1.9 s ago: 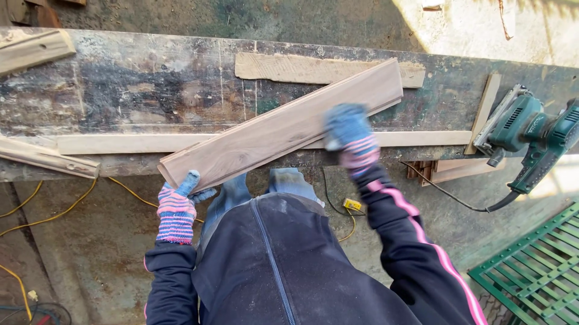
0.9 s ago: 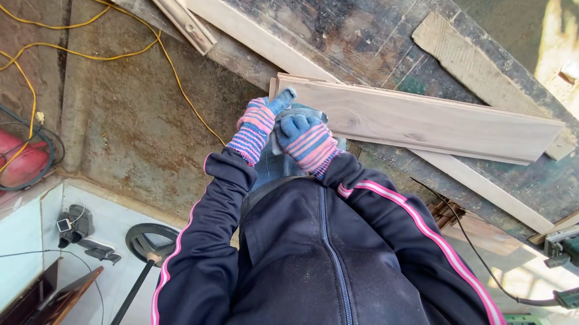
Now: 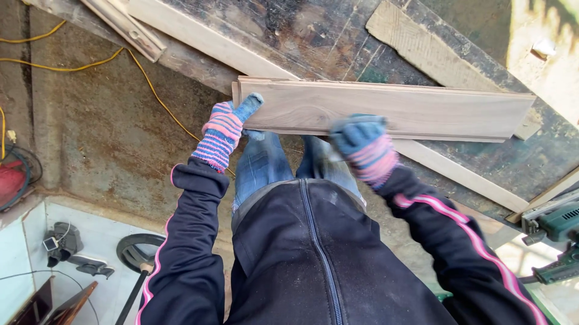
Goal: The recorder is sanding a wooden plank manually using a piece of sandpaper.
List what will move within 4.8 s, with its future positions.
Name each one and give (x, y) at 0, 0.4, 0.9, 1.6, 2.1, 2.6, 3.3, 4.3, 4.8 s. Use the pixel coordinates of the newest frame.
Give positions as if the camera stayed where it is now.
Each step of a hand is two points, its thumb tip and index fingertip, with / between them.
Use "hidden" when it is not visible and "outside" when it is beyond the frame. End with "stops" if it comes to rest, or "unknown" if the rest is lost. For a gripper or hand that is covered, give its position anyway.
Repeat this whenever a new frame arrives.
pale grooved wooden plank: (384, 110) (389, 110) (381, 107) (360, 95) (346, 90) (327, 82) (348, 80) (353, 264) (345, 261)
folded gray sandpaper piece: (344, 134) (269, 124) (268, 118) (391, 133) (426, 130) (455, 121) (521, 136) (250, 278) (179, 320)
left hand: (244, 115)/(249, 104) (239, 109)/(242, 98) (233, 113)/(239, 98) (228, 94)/(230, 84) (233, 99)/(223, 86) (216, 91)/(202, 85) (219, 90)/(212, 73) (226, 311)/(199, 266) (222, 306)/(193, 253)
right hand: (336, 148)/(326, 135) (268, 146)/(263, 133) (275, 145)/(267, 131) (389, 136)/(384, 124) (420, 136)/(422, 120) (448, 130)/(448, 114) (518, 142)/(518, 132) (290, 283)/(272, 277) (235, 314)/(202, 324)

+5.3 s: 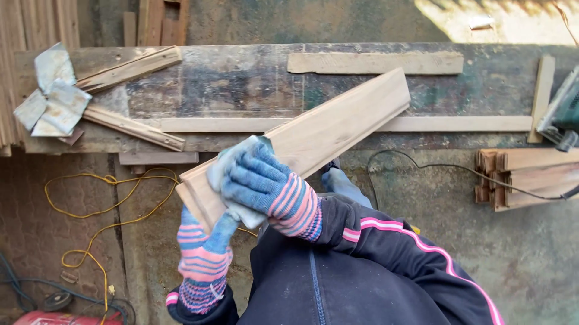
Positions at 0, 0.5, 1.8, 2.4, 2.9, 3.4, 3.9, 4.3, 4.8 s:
pale grooved wooden plank: (306, 144) (296, 140) (299, 137) (300, 139) (298, 143) (298, 144) (293, 149) (301, 160) (314, 131)
folded gray sandpaper piece: (235, 179) (310, 152) (325, 142) (373, 108) (376, 104) (377, 109) (357, 117) (358, 123) (211, 202)
left hand: (237, 215)/(203, 180) (230, 198)/(194, 175) (219, 185)/(194, 174) (223, 191)/(202, 184) (222, 194)/(199, 185) (225, 195)/(199, 184) (220, 196)/(194, 185) (210, 225)/(207, 224) (158, 226)/(213, 177)
right hand: (259, 193)/(238, 175) (333, 150)/(324, 133) (352, 131)/(345, 113) (370, 125)/(360, 104) (376, 119)/(370, 99) (377, 124)/(373, 102) (359, 128)/(355, 103) (354, 136)/(353, 112) (245, 217)/(212, 212)

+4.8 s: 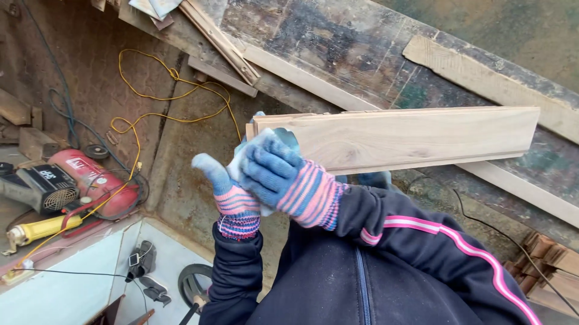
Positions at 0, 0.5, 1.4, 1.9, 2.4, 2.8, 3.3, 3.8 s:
pale grooved wooden plank: (394, 141) (390, 145) hidden hidden (374, 128) (439, 140) (428, 142) (374, 130)
folded gray sandpaper piece: (253, 162) (292, 159) (478, 105) (511, 120) (499, 109) (285, 130) (328, 126) (500, 102)
left hand: (195, 161)/(263, 133) (202, 165)/(264, 121) unknown
right hand: (278, 192)/(251, 175) (304, 172)/(283, 152) (432, 118)/(446, 100) (457, 139)/(469, 114) (481, 122)/(489, 101) (304, 165)/(284, 147) (340, 151)/(328, 126) (488, 124)/(494, 97)

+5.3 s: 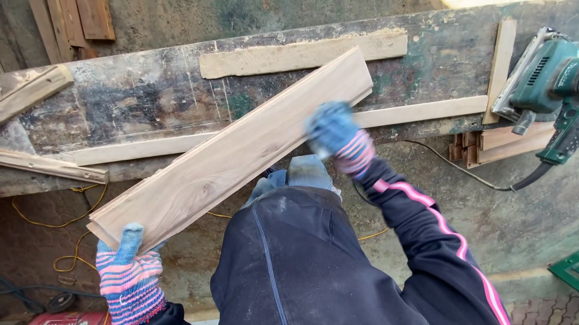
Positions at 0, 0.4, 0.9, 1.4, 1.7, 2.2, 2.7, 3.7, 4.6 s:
pale grooved wooden plank: (237, 153) (233, 153) (259, 154) (248, 168) (220, 205) (210, 220) (215, 213) (253, 167) (251, 156)
folded gray sandpaper piece: (317, 134) (315, 133) (297, 152) (260, 177) (153, 273) (170, 273) (190, 260) (176, 215) (287, 147)
left hand: (121, 239)/(96, 216) (125, 223)/(100, 202) (164, 223)/(146, 209) (142, 260)/(163, 236) (97, 299)/(140, 249) (84, 307)/(136, 251) (80, 313)/(146, 242) (90, 291)/(141, 228) (133, 233)/(144, 229)
right hand: (327, 136)/(316, 125) (330, 134)/(317, 125) (307, 154)/(289, 141) (271, 186)/(247, 173) (184, 268)/(147, 276) (196, 275)/(163, 281) (208, 266)/(180, 274) (202, 225)/(175, 215) (288, 169)/(291, 136)

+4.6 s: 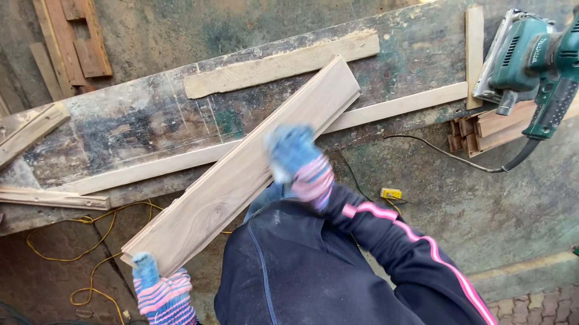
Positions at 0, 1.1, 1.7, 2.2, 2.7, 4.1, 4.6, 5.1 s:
pale grooved wooden plank: (249, 169) (245, 173) (248, 170) (243, 209) hidden (140, 178) (134, 171) (127, 164)
folded gray sandpaper piece: (279, 155) (338, 78) (375, 85) (306, 144) (157, 188) (226, 245) (241, 260) (253, 256)
left hand: (143, 254)/(153, 250) (155, 256)/(147, 250) (165, 252)/(153, 241) (170, 302)/(173, 289) unknown
right hand: (283, 176)/(281, 144) (335, 88)/(329, 68) (356, 89)/(357, 85) (322, 155)/(292, 143) (184, 195)/(163, 195) (225, 254)/(228, 245) (238, 270)/(245, 261) (249, 267)/(258, 261)

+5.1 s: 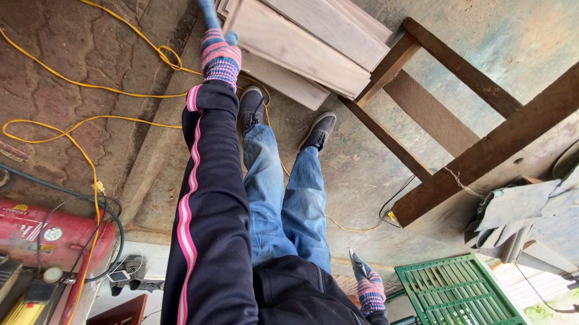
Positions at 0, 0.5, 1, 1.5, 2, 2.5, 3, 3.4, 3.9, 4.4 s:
folded gray sandpaper piece: (356, 260) (356, 243) (359, 232) (356, 223) (340, 226) (290, 232) (334, 252) (359, 244) (346, 228) (360, 242)
left hand: (230, 33)/(196, 0) (239, 128)/(220, 122) (241, 113)/(225, 99) (234, 134)/(220, 122) (280, 135)/(268, 115) (319, 167)/(316, 142) (398, 199)/(396, 184) (426, 200)/(425, 188) (424, 234)/(425, 222) (423, 213)/(438, 200)
right hand: (358, 273)/(360, 268) (356, 255)/(356, 239) (358, 238)/(358, 231) (356, 226)/(354, 221) (343, 226)/(340, 221) (299, 232)/(289, 226) (341, 254)/(330, 247) (366, 246)/(355, 240) (349, 229)/(343, 227) (363, 243)/(357, 239)

